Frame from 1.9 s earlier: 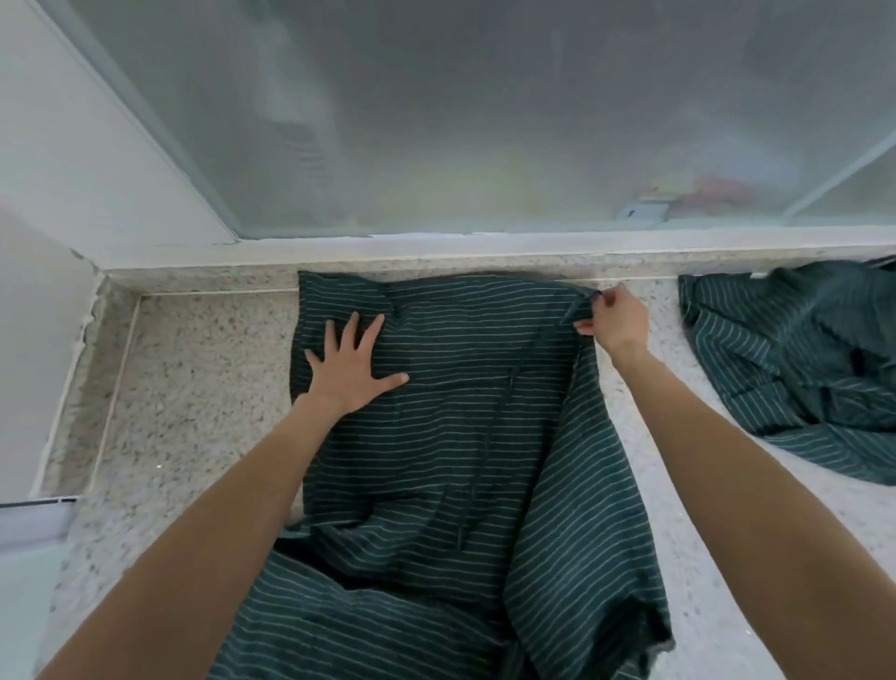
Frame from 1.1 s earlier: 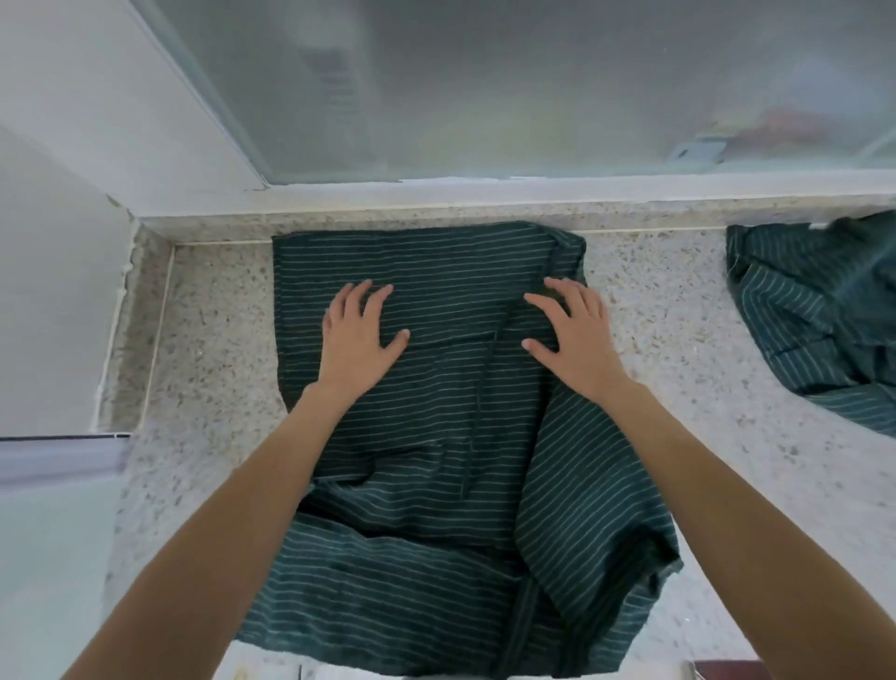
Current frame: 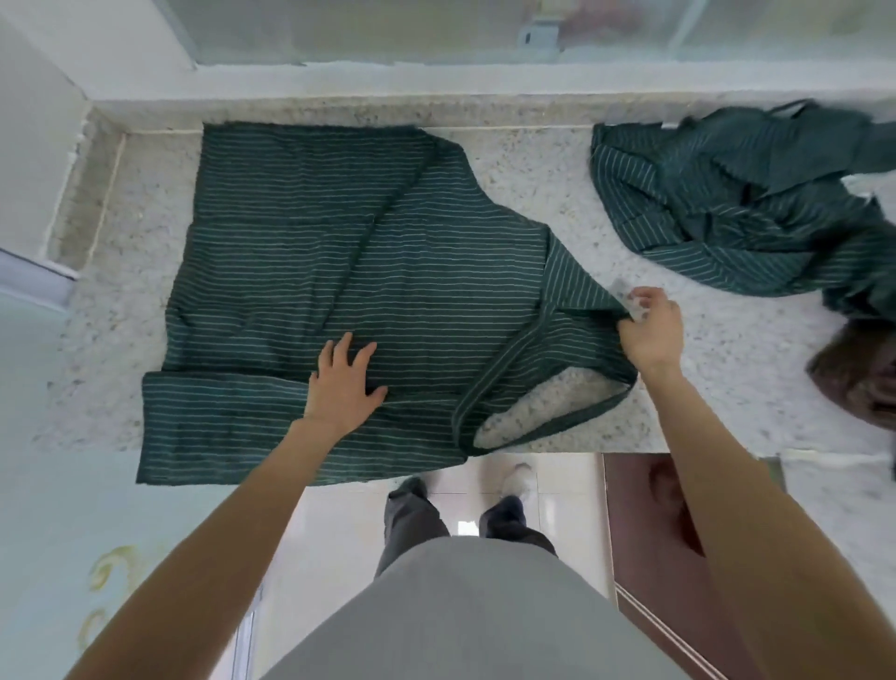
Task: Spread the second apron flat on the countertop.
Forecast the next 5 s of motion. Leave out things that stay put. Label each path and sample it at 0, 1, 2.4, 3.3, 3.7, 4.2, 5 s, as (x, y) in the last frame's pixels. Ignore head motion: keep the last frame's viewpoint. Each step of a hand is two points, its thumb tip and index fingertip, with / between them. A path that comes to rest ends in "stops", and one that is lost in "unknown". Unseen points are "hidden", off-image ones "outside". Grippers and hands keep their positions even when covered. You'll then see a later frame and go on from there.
dark green striped apron: (357, 301) (416, 286) (433, 288) (381, 307) (371, 308) (396, 299) (415, 281)
left hand: (387, 385)/(371, 340) (539, 367)/(524, 362) (510, 394)/(489, 363) (325, 401)/(321, 377) (327, 333)/(305, 313) (432, 233)/(408, 198) (454, 230)/(425, 184)
right hand: (628, 324)/(633, 299) (567, 347)/(544, 330) (636, 376)/(619, 341) (417, 374)/(405, 366) (400, 286)/(377, 275) (561, 147)/(548, 142) (498, 136)/(499, 133)

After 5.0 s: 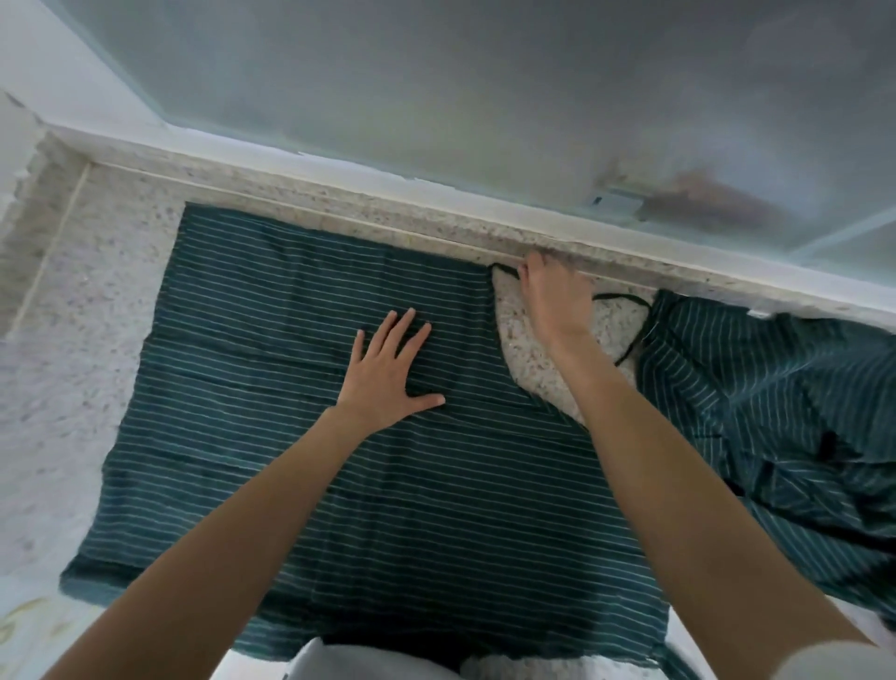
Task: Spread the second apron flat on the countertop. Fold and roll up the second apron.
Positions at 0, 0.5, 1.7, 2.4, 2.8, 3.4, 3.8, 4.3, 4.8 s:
dark green striped apron: (378, 456) (347, 472) (299, 502) (250, 660) outside outside (255, 586) (316, 477) (316, 466)
left hand: (444, 393)/(426, 320) (301, 529)/(310, 499) (242, 678)/(237, 572) outside outside outside outside/(1, 450) (180, 314)/(199, 314) (216, 311)/(210, 313)
right hand: (533, 279)/(536, 272) (382, 534)/(377, 523) (307, 677)/(311, 664) outside outside outside (441, 534)/(463, 507) (457, 360)/(465, 353) (467, 333)/(480, 350)

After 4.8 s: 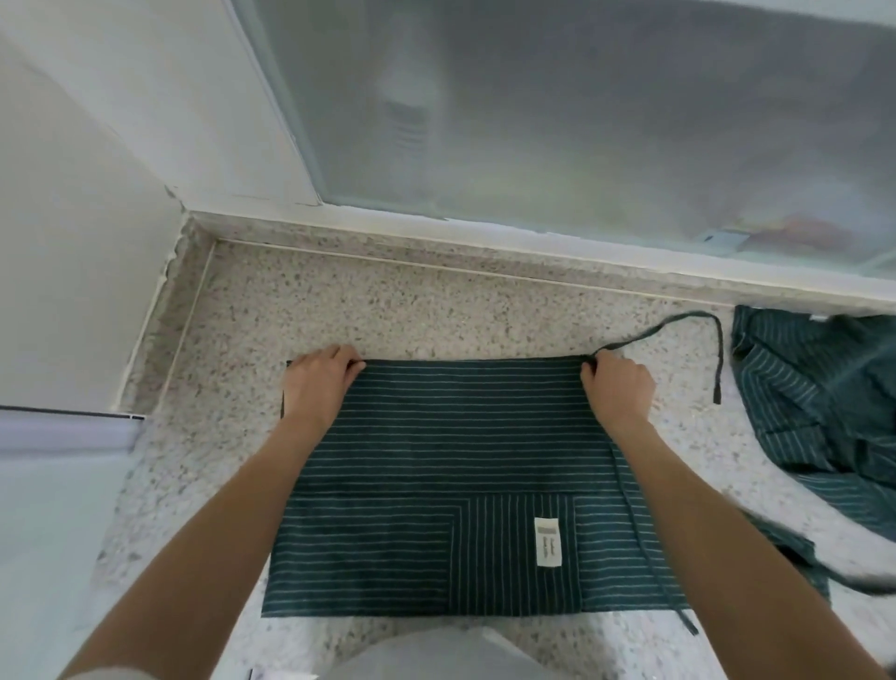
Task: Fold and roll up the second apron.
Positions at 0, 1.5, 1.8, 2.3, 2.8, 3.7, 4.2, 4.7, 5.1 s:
dark green striped apron: (476, 498) (534, 527) (596, 558) (569, 532) (565, 537) (526, 508) (481, 509) (449, 522) (456, 477)
left hand: (357, 365)/(349, 367) (640, 519)/(624, 487) (784, 472)/(762, 444) (693, 571)/(693, 497) (673, 625)/(685, 528) (444, 605)/(423, 557) (299, 580)/(319, 557) (269, 519)/(277, 507) (285, 436)/(288, 428)
right hand: (591, 359)/(601, 373) (785, 545)/(775, 531) (801, 579)/(806, 577) (799, 534)/(799, 531) (827, 549)/(811, 529) (531, 635)/(516, 599) (482, 609)/(489, 593) (531, 530)/(547, 527) (518, 418)/(530, 412)

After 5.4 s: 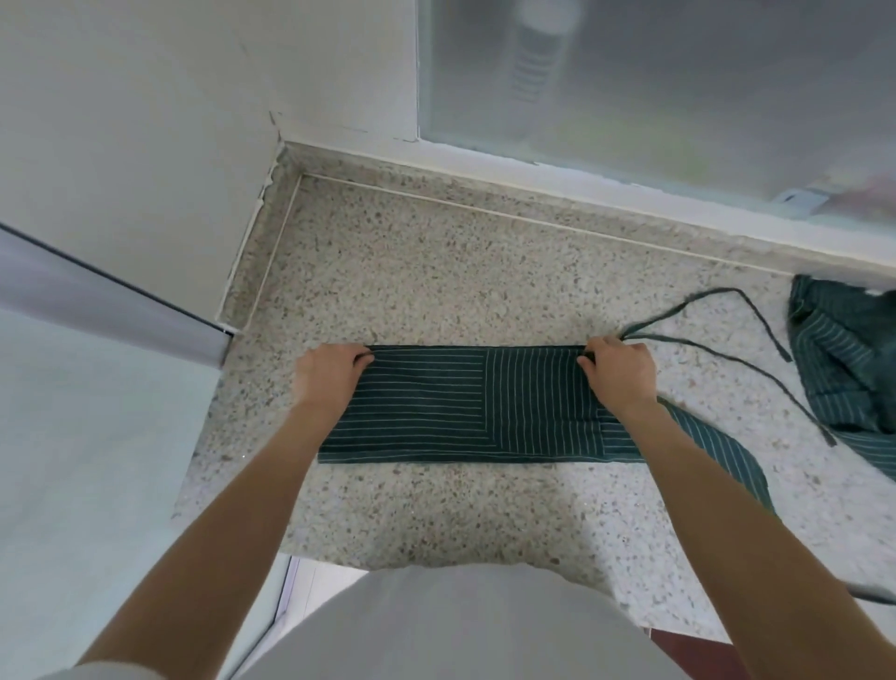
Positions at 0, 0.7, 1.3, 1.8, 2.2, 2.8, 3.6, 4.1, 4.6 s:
dark green striped apron: (525, 404) (537, 406) (553, 416) (570, 419) (565, 416) (554, 415) (571, 425) (638, 435) (643, 433)
left hand: (368, 348)/(363, 350) (588, 436)/(581, 394) (558, 462)/(562, 414) (629, 460)/(609, 403) (618, 448)/(603, 400) (359, 421)/(359, 399) (394, 388)/(379, 373) (696, 512)/(686, 483) (541, 477)/(497, 439)
right hand: (582, 351)/(593, 346) (648, 510)/(681, 499) (814, 421)/(815, 419) (819, 451)/(810, 424) (788, 459)/(791, 437) (504, 439)/(503, 415) (529, 480)/(516, 459) (759, 518)/(756, 486) (693, 451)/(739, 413)

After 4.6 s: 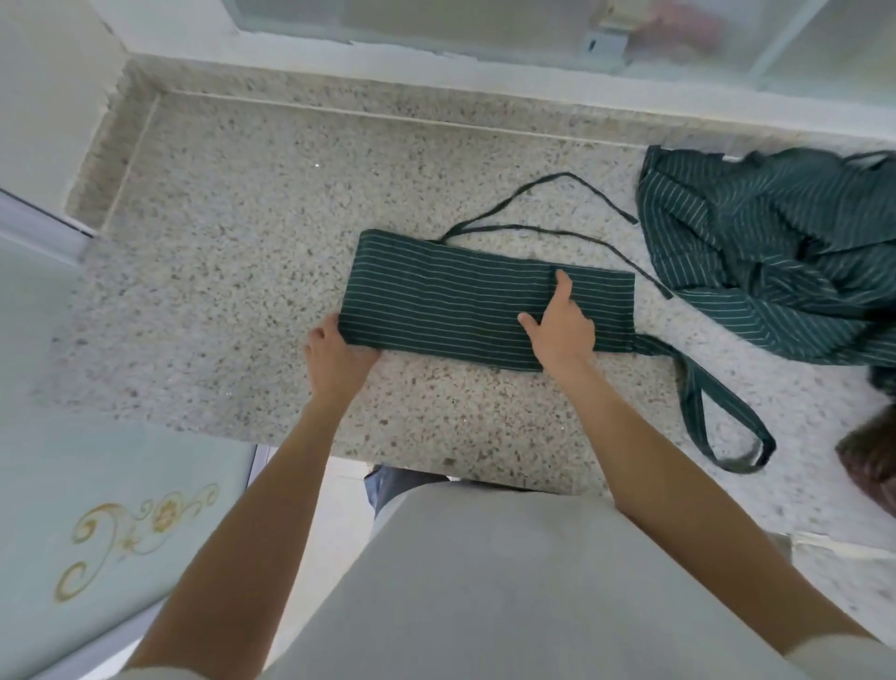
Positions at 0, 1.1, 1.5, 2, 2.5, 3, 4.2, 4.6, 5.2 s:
dark green striped apron: (476, 301) (515, 322) (517, 316) (510, 295) (534, 280) (543, 275) (542, 249) (534, 255) (471, 321)
left hand: (377, 348)/(336, 316) (392, 348)/(411, 321) (413, 285)/(428, 267) (415, 388)/(437, 366) (468, 290)/(480, 280) (494, 211)/(504, 204) (507, 275)/(503, 244) (494, 231)/(476, 235) (503, 366)/(501, 293)
right hand: (522, 312)/(566, 272) (625, 337)/(635, 302) (534, 371)/(514, 341) (570, 334)/(544, 301) (554, 349)/(558, 333) (590, 309)/(596, 319) (593, 261)/(596, 262) (581, 234)/(591, 235) (511, 353)/(519, 364)

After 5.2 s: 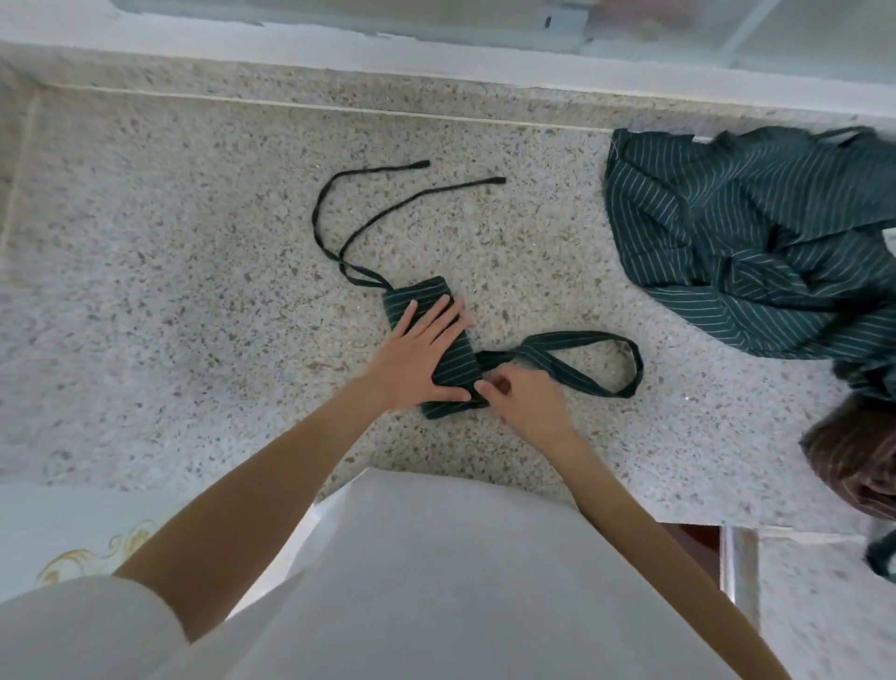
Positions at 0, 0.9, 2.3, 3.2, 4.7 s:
dark green striped apron: (434, 346) (435, 345) (532, 300) (500, 397) (470, 301)
left hand: (471, 394)/(464, 312) (432, 379)/(411, 321) (446, 342)/(452, 334) (470, 332)/(462, 325) (443, 309)/(439, 312)
right hand: (479, 378)/(489, 385) (443, 381)/(440, 305) (545, 308)/(532, 306) (517, 399)/(500, 350) (477, 301)/(489, 296)

